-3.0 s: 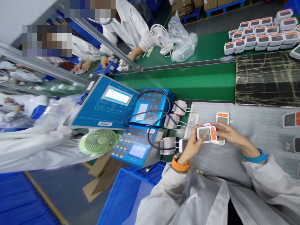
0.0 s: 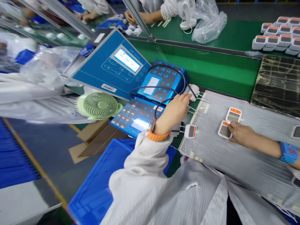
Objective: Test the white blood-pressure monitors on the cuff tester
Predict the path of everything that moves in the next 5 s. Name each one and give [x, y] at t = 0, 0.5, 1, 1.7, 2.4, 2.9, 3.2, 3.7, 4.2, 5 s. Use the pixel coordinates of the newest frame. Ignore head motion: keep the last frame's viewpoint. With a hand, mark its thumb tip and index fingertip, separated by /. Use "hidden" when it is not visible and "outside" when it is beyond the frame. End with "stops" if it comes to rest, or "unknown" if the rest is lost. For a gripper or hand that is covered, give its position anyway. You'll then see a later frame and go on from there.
white and orange blood-pressure monitor: [225, 130] [216, 117] [207, 98] stops
left hand: [187, 105]/[193, 96] [201, 97]/[203, 98] [202, 95]/[203, 96] [203, 94]/[202, 95] [203, 99]/[202, 99] stops
right hand: [229, 139]/[227, 130] [213, 125]/[213, 112] [209, 92]/[204, 97] [206, 93]/[203, 97] [208, 92]/[204, 96] [206, 92]/[204, 96] [206, 92]/[204, 95] [206, 92]/[204, 96] [208, 92]/[205, 95] [205, 91]/[206, 95]

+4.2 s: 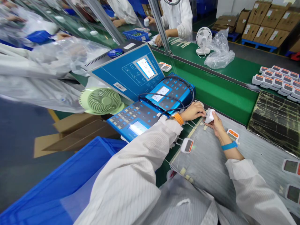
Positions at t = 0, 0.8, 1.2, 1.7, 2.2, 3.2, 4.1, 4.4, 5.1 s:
white and orange blood-pressure monitor: [232, 136] [232, 136] [232, 136] [232, 139] [202, 130] [201, 130] [201, 130] [201, 130] [197, 128]
left hand: [206, 116]/[205, 117] [206, 116]/[205, 117] [204, 124]/[210, 112] [194, 123]/[197, 122] [197, 125]/[196, 126] [198, 124]/[199, 125] [198, 129]/[197, 131] [198, 129]/[197, 131] [194, 134]/[200, 122]
right hand: [212, 111]/[208, 114] [209, 110]/[208, 114] [208, 127]/[212, 120] [223, 142]/[228, 133] [203, 126]/[199, 127] [203, 125]/[200, 126] [202, 125]/[199, 125] [202, 125]/[199, 125] [194, 140]/[201, 131]

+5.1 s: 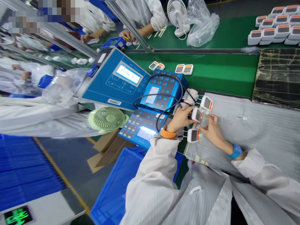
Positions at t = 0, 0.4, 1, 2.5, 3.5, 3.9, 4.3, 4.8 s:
white and orange blood-pressure monitor: [194, 135] [193, 136] [270, 88] outside hidden hidden hidden hidden
white and orange blood-pressure monitor: [180, 69] [180, 69] [180, 69] [180, 69] [215, 92] [242, 119] [226, 129] [194, 137]
white and orange blood-pressure monitor: [188, 69] [188, 69] [188, 69] [188, 69] [228, 93] [258, 122] [253, 127] [253, 127]
left hand: [196, 122]/[198, 108] [185, 137]/[188, 136] [197, 140]/[193, 132] [192, 138]/[193, 136] [193, 140]/[191, 137] [189, 133]/[190, 131] [187, 134]/[189, 135] [188, 134]/[189, 135]
right hand: [198, 127]/[203, 117] [194, 144]/[192, 129] [259, 96]/[276, 85] outside [224, 107]/[223, 94] [233, 130]/[234, 119] [217, 134]/[218, 122] [194, 131]/[189, 135]

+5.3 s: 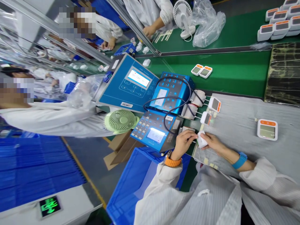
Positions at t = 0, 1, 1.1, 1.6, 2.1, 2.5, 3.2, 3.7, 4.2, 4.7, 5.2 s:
white and orange blood-pressure monitor: [197, 69] [197, 69] [197, 69] [197, 69] [197, 69] [197, 69] [197, 69] [236, 69] [255, 125] [251, 124] [251, 124]
white and orange blood-pressure monitor: [206, 72] [206, 72] [206, 72] [206, 72] [206, 72] [206, 72] [244, 70] [246, 74] [277, 127] [272, 125] [272, 125]
left hand: [197, 136]/[198, 137] [198, 140]/[199, 141] [197, 139]/[199, 141] [197, 140]/[198, 141] [201, 146]/[197, 130] [195, 139]/[196, 130] [197, 142]/[198, 130] [203, 147]/[197, 130] [252, 147]/[250, 130] outside outside
right hand: [199, 134]/[198, 137] [199, 132]/[198, 137] [200, 132]/[198, 137] [199, 132]/[198, 135] [198, 150]/[201, 130] [200, 148]/[198, 131] [231, 80]/[235, 77] [232, 80]/[238, 71] [251, 134]/[248, 122] outside outside

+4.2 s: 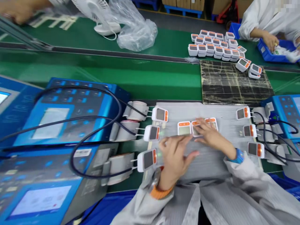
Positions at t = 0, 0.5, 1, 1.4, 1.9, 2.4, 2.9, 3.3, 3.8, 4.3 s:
white and orange blood-pressure monitor: [243, 113] [243, 113] [244, 114] [244, 112] [240, 111] [240, 111] [251, 126] [253, 131] [239, 128] [238, 127]
white and orange blood-pressure monitor: [249, 131] [249, 131] [249, 131] [249, 131] [249, 131] [249, 131] [249, 131] [257, 129] [252, 127] [246, 123]
left hand: [194, 151]/[191, 135] [239, 122]/[239, 110] [243, 121]/[244, 109] [244, 120]/[243, 107] [241, 119]/[239, 106] [240, 119]/[239, 107] [251, 134]/[249, 120] [252, 134]/[251, 124] [241, 135]/[240, 120] [236, 132]/[240, 119]
right hand: [199, 136]/[195, 126] [248, 116]/[244, 114] [248, 116]/[247, 118] [256, 124]/[251, 122] [261, 133]/[257, 136] [261, 134]/[256, 135] [258, 136]/[253, 134] [258, 132]/[255, 134] [249, 126]/[243, 120] [241, 126]/[241, 115]

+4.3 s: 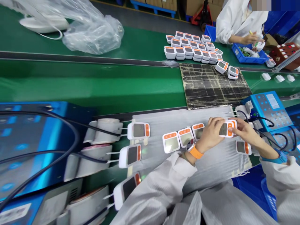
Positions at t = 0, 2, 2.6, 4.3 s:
white and orange blood-pressure monitor: [199, 131] [208, 132] [222, 118] [226, 118]
white and orange blood-pressure monitor: [226, 129] [222, 74] stops
white and orange blood-pressure monitor: [232, 126] [218, 77] stops
left hand: [224, 135]/[227, 123] [206, 139]/[209, 129] [227, 123]/[221, 111] [232, 124]/[224, 110]

